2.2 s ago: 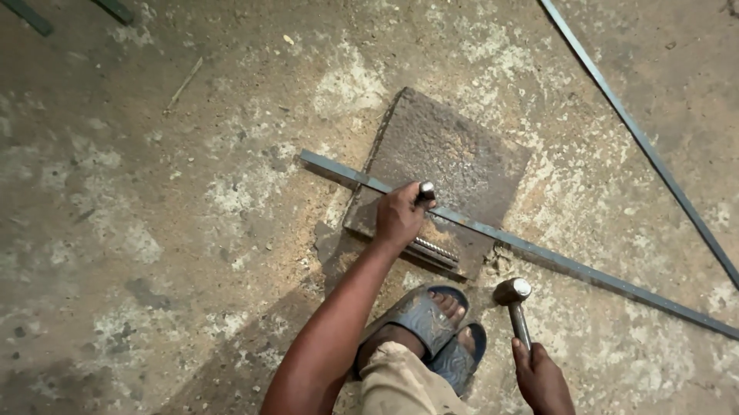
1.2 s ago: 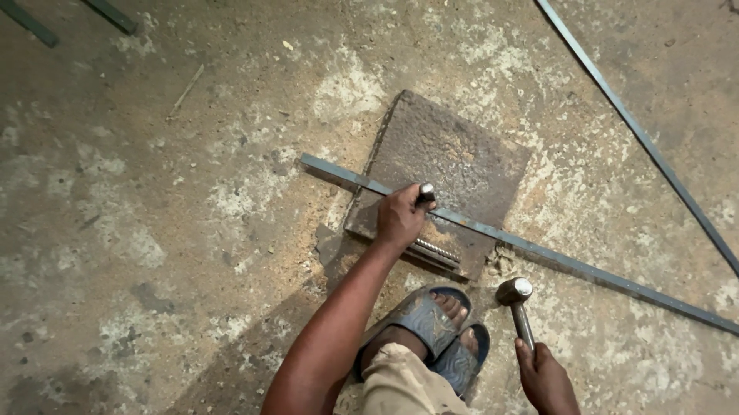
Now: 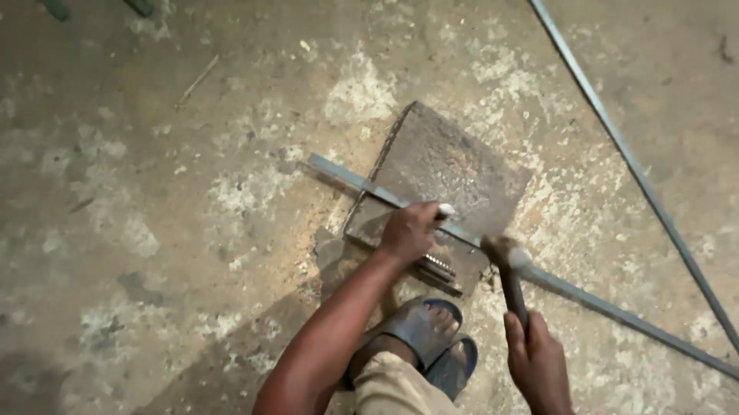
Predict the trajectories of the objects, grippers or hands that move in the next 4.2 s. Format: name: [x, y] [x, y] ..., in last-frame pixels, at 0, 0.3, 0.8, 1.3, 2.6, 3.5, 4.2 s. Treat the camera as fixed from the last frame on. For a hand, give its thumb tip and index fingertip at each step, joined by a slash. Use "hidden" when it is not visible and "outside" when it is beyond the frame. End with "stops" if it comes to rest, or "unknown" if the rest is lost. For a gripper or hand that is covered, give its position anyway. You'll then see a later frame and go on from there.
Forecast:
small steel sledge hammer: [512, 288] [513, 330] [514, 326] [517, 318] [515, 322] [711, 392] hidden
short steel punch: [440, 214] [415, 195] [408, 188] [410, 189] [418, 192] [441, 218] [486, 228]
long flat metal bar: [531, 272] [531, 272] [531, 272] [531, 272] [531, 272] [531, 272] [547, 272]
left hand: [436, 215]/[443, 208] [424, 199]/[418, 199] [423, 196]/[415, 192] [424, 198]/[414, 188] [425, 200]/[420, 191] [426, 215]/[438, 207] [480, 240]/[483, 229]
right hand: [509, 316]/[516, 320] [516, 358]/[523, 370] [512, 353]/[518, 371] [516, 343]/[520, 360] [510, 346]/[517, 362] [597, 345]/[569, 331] unknown

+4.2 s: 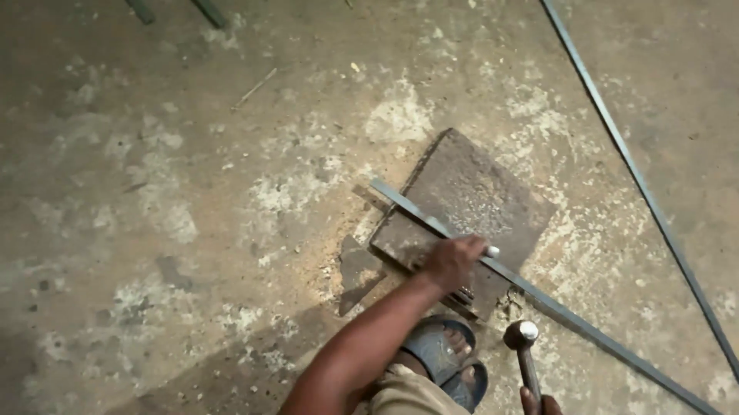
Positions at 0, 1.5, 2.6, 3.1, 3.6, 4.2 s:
small steel sledge hammer: hidden [514, 360] [541, 328] [469, 286] [504, 361] [509, 364]
short steel punch: [486, 251] [422, 206] [443, 223] [436, 230] [473, 248] [447, 228]
left hand: [480, 262]/[483, 252] [430, 215]/[423, 207] [435, 222]/[439, 219] [432, 225]/[439, 220] [461, 248]/[465, 246] [457, 234]/[450, 225]

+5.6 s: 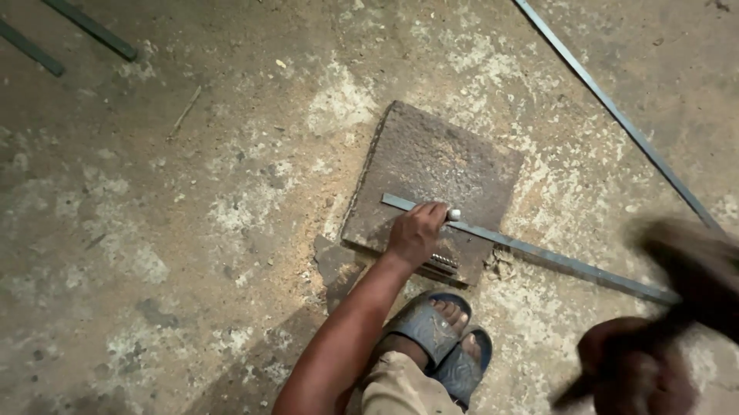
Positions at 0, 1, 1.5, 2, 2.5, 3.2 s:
small steel sledge hammer: [670, 323] [519, 311] [509, 312] [507, 315] [651, 307] [529, 323]
short steel punch: [449, 216] [365, 186] [369, 186] [375, 190] [397, 204] [409, 227]
left hand: [436, 215]/[444, 208] [377, 191]/[367, 190] [382, 193]/[373, 188] [383, 195]/[376, 190] [379, 209]/[391, 197] [397, 228]/[399, 225]
right hand: [581, 367]/[570, 369] [520, 336]/[526, 356] [509, 335]/[513, 354] [505, 338]/[512, 356] [581, 324]/[565, 306] [528, 345]/[538, 354]

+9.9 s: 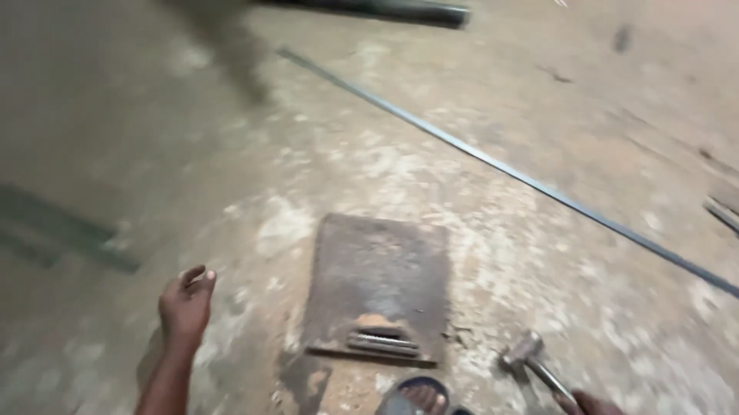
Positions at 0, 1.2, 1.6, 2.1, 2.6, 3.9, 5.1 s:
small steel sledge hammer: [545, 375] [640, 393] stops
long flat metal bar: [520, 176] [564, 216] [550, 219] [542, 220] [462, 216] [264, 273] [259, 277]
left hand: [209, 272]/[198, 268] [551, 195]/[552, 185] [531, 206]/[531, 194] [528, 213]/[530, 202] [442, 209]/[440, 198] [301, 273]/[296, 244] [315, 289]/[318, 271]
right hand: [564, 409]/[575, 414] outside/[611, 406] [583, 411]/[588, 391] [571, 409]/[574, 388] [537, 380]/[535, 361] outside/[647, 396] outside/[662, 393]

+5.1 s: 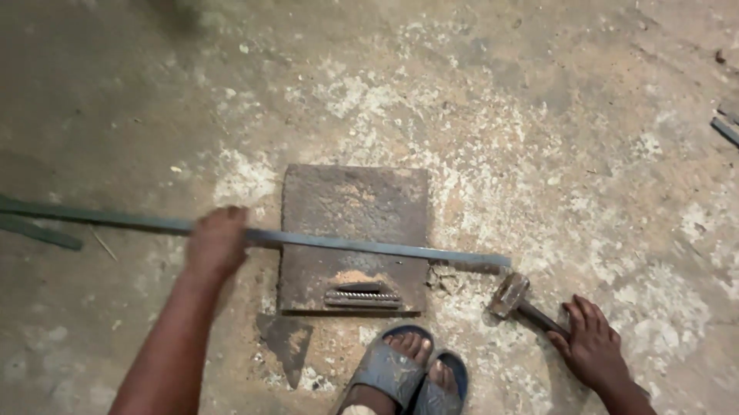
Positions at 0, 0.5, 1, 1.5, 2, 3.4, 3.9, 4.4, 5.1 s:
small steel sledge hammer: [540, 319] [540, 319] [499, 303] [493, 310] [458, 326] [456, 327] [427, 280] [387, 277] [438, 325]
short steel punch: [361, 287] [361, 287] [361, 287] [373, 268] [368, 252] [400, 210] [414, 217] [407, 214] [331, 205]
long flat metal bar: [173, 227] [139, 211] [102, 194] [146, 201] stops
left hand: [236, 236]/[237, 217] [200, 228]/[185, 210] [322, 225]/[325, 202] [366, 268]/[373, 260] [363, 260]/[370, 241] [412, 218]/[401, 204] [410, 220]/[420, 219] [412, 217]/[416, 213] [358, 206]/[348, 206]
right hand: [549, 335]/[568, 302] [548, 331]/[565, 299] [545, 316]/[556, 295] [529, 314]/[541, 325] [507, 331]/[498, 351] [506, 337]/[491, 355] [518, 319]/[511, 328] [479, 297]/[492, 314] [510, 334]/[518, 355]

